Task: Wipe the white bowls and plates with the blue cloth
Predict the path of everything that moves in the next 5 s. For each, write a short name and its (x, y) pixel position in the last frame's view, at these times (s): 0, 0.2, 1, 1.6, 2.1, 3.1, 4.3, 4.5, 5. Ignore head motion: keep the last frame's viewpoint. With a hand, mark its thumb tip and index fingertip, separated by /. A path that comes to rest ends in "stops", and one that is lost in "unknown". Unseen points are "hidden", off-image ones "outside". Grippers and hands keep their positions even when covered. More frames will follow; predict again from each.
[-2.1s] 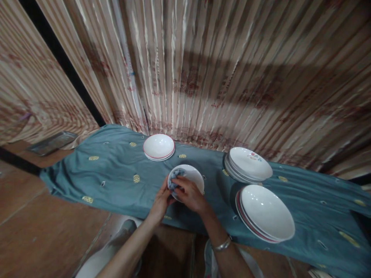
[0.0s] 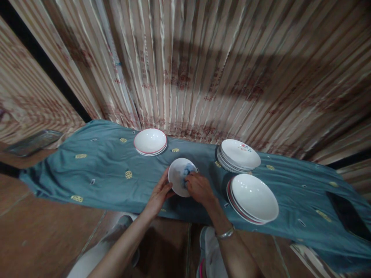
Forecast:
light blue cloth: (188, 173) (182, 185) (185, 162) (196, 166) (193, 192) (176, 171) (181, 183) (182, 178) (188, 179)
left hand: (173, 181)/(169, 167) (173, 182)/(170, 168) (178, 186)/(176, 168) (178, 185)/(173, 167) (178, 186)/(174, 168) (176, 186)/(173, 170) (179, 189)/(176, 169) stops
right hand: (188, 181)/(184, 183) (186, 184)/(179, 189) (186, 169)/(180, 160) (196, 174)/(190, 171) (191, 186)/(187, 192) (182, 174)/(179, 164) (183, 180)/(175, 182) (183, 177)/(175, 173) (189, 181)/(183, 183)

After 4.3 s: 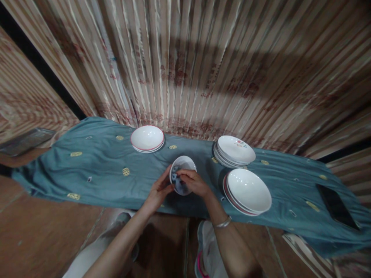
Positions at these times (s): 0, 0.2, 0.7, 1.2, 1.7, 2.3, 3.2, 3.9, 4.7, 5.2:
white bowl with red flower pattern: (183, 175) (183, 176) (183, 175) (183, 175) (183, 175) (183, 174) (182, 170) (177, 176) (175, 171) (174, 172)
light blue cloth: (179, 178) (180, 174) (185, 175) (180, 183) (183, 163) (187, 175) (181, 170) (191, 160) (175, 163) (183, 160)
left hand: (177, 184)/(173, 165) (176, 185)/(173, 165) (176, 184)/(172, 166) (177, 184)/(172, 165) (177, 184)/(173, 165) (177, 182)/(170, 165) (175, 185)/(169, 165) (160, 167)/(167, 165) (161, 167)/(167, 167) (164, 168)/(169, 169)
right hand: (180, 176)/(172, 178) (181, 173)/(173, 170) (186, 177)/(180, 179) (179, 176)/(174, 179) (184, 169)/(178, 160) (188, 177)/(182, 180) (175, 175)/(174, 168) (192, 164)/(190, 162) (162, 184)/(157, 168) (184, 165)/(180, 153)

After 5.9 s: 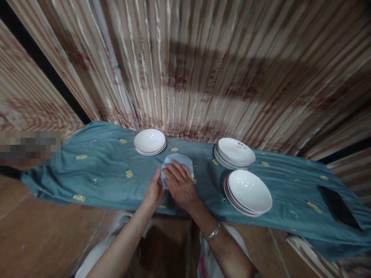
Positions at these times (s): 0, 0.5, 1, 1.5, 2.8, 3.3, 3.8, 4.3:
white bowl with red flower pattern: (177, 173) (176, 175) (176, 174) (168, 177) (175, 176) (175, 176) (175, 176) (170, 177)
light blue cloth: (177, 164) (183, 161) (191, 161) (182, 165) (174, 170) (172, 166) (184, 161) (185, 166)
left hand: (163, 168)/(167, 168) (167, 170)/(170, 171) (164, 169)/(169, 170) (156, 171)/(161, 167) (158, 168)/(164, 168) unknown
right hand: (167, 179)/(161, 170) (188, 164)/(182, 156) (192, 161)/(187, 158) (184, 168)/(182, 162) (164, 190)/(158, 178) (176, 173)/(171, 161) (188, 165)/(184, 158) (186, 168)/(185, 162)

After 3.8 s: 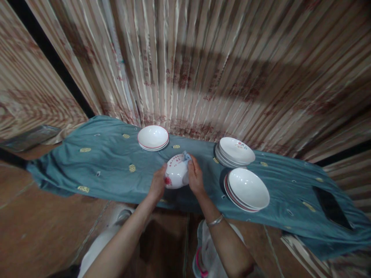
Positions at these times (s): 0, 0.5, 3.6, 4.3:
left hand: (168, 163)/(172, 168) (160, 164)/(167, 163) (165, 162)/(171, 167) (161, 164)/(168, 162)

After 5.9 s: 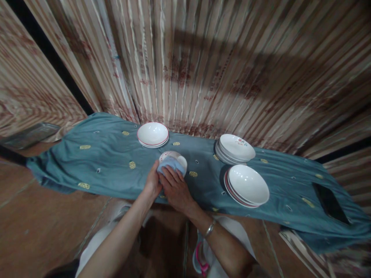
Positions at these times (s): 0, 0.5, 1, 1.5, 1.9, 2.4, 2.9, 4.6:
light blue cloth: (170, 164) (172, 164) (185, 163) (182, 163) (180, 165) (184, 163) (181, 171) (182, 169)
right hand: (164, 185)/(157, 174) (178, 168)/(172, 156) (188, 160)/(183, 153) (185, 169)/(183, 158) (184, 173)/(178, 164) (187, 169)/(184, 162) (184, 174)/(179, 169) (186, 160)/(181, 152)

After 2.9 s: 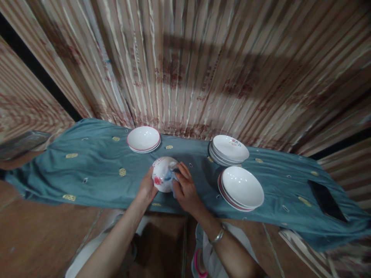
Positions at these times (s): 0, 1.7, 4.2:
white bowl with red flower pattern: (165, 175) (175, 176) hidden
light blue cloth: (172, 177) (173, 175) (182, 188)
left hand: (154, 167)/(161, 162) (168, 170)/(170, 167) unknown
right hand: (175, 181)/(170, 175) (176, 165)/(172, 157) (182, 168)/(178, 165)

